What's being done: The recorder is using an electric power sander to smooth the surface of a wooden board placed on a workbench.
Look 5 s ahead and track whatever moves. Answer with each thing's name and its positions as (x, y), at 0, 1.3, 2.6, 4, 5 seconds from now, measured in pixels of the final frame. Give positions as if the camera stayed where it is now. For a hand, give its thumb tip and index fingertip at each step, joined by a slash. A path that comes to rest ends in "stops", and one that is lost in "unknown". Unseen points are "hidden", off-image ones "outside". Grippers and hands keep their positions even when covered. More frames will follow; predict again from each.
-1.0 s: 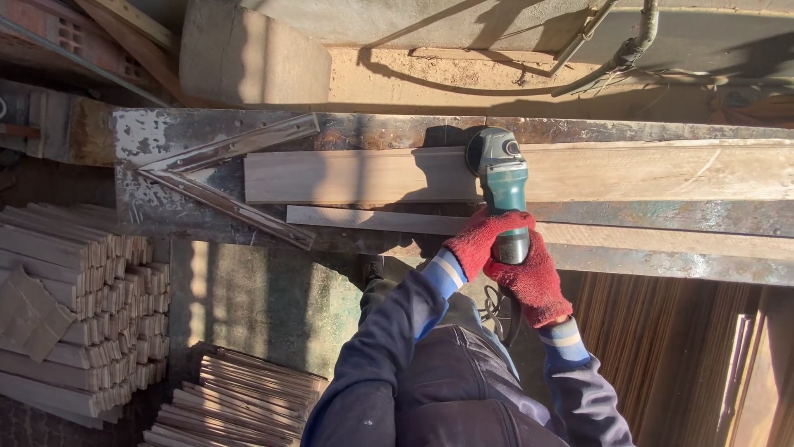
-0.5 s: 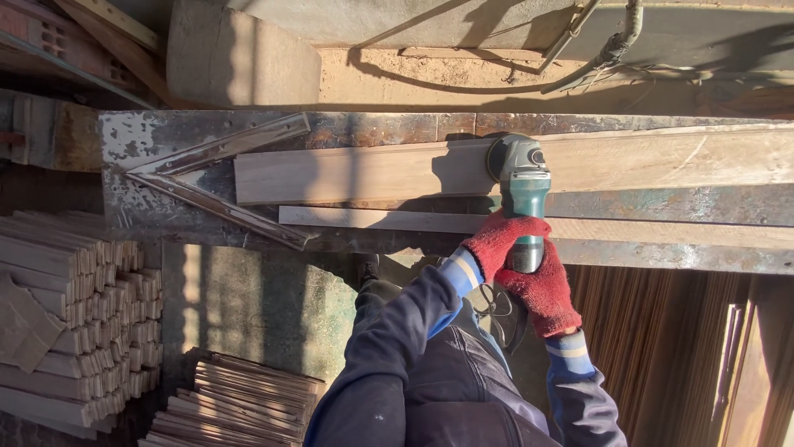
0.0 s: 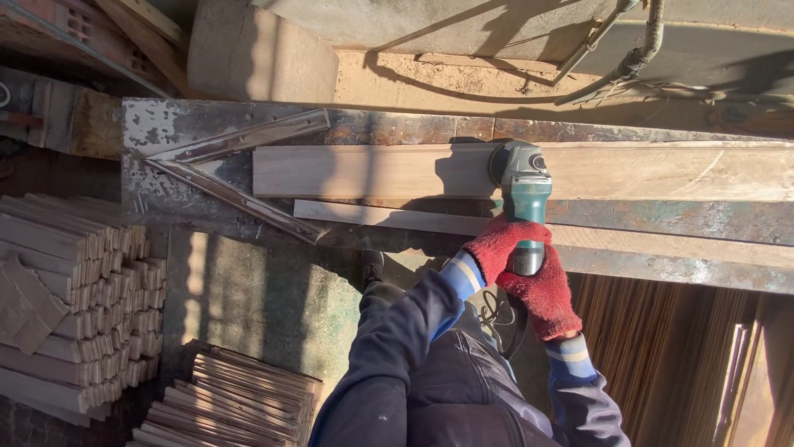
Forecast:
teal electric disc sander: (526, 201) (484, 197) (497, 188) (286, 215) (271, 215)
left hand: (551, 229)/(541, 221) (505, 226)/(502, 213) (512, 214)/(510, 204) (311, 227)/(315, 220) (299, 228)/(304, 223)
right hand: (487, 277)/(520, 251) (438, 260)/(466, 238) (461, 245)/(481, 227) (277, 280)/(292, 243) (252, 281)/(272, 242)

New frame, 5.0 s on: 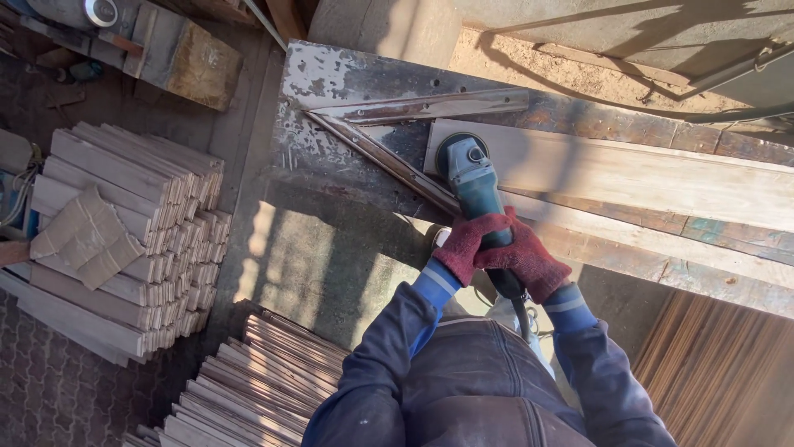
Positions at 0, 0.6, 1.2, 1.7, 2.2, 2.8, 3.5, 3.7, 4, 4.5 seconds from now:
teal electric disc sander: (478, 196) (543, 188) (775, 213) outside (619, 200) (504, 211) outside outside outside outside
wide light wooden board: (658, 179) (658, 179) (658, 179) (658, 179) (658, 179) (658, 179) (658, 179) (658, 179) (677, 180) (654, 190)
left hand: (513, 215)/(491, 210) (569, 210)/(551, 201) outside/(770, 229) outside (658, 223)/(631, 213) (540, 223)/(517, 215) outside outside (728, 203)/(741, 146) (693, 220)/(739, 160)
right hand: (462, 265)/(476, 225) (525, 248)/(540, 214) (728, 271)/(741, 249) (762, 285)/(772, 264) (597, 271)/(608, 237) (508, 279)/(510, 234) (787, 300)/outside outside outside outside

